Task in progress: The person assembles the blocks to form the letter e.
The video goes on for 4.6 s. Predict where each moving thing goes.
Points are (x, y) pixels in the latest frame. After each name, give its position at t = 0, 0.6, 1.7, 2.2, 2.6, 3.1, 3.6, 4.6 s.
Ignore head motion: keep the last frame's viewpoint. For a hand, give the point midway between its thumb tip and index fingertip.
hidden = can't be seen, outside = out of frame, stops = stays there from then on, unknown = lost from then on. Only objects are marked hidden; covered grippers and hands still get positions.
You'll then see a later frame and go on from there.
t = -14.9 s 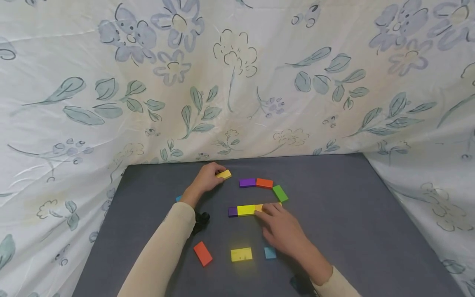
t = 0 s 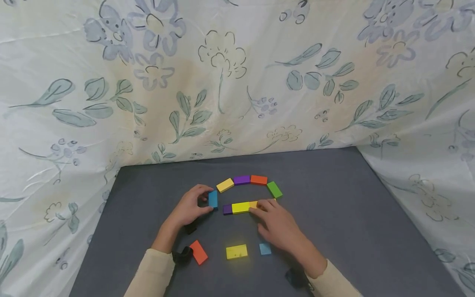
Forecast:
left hand: (215, 200) (219, 201) (219, 201) (219, 200) (219, 199) (199, 197) (186, 212) unknown

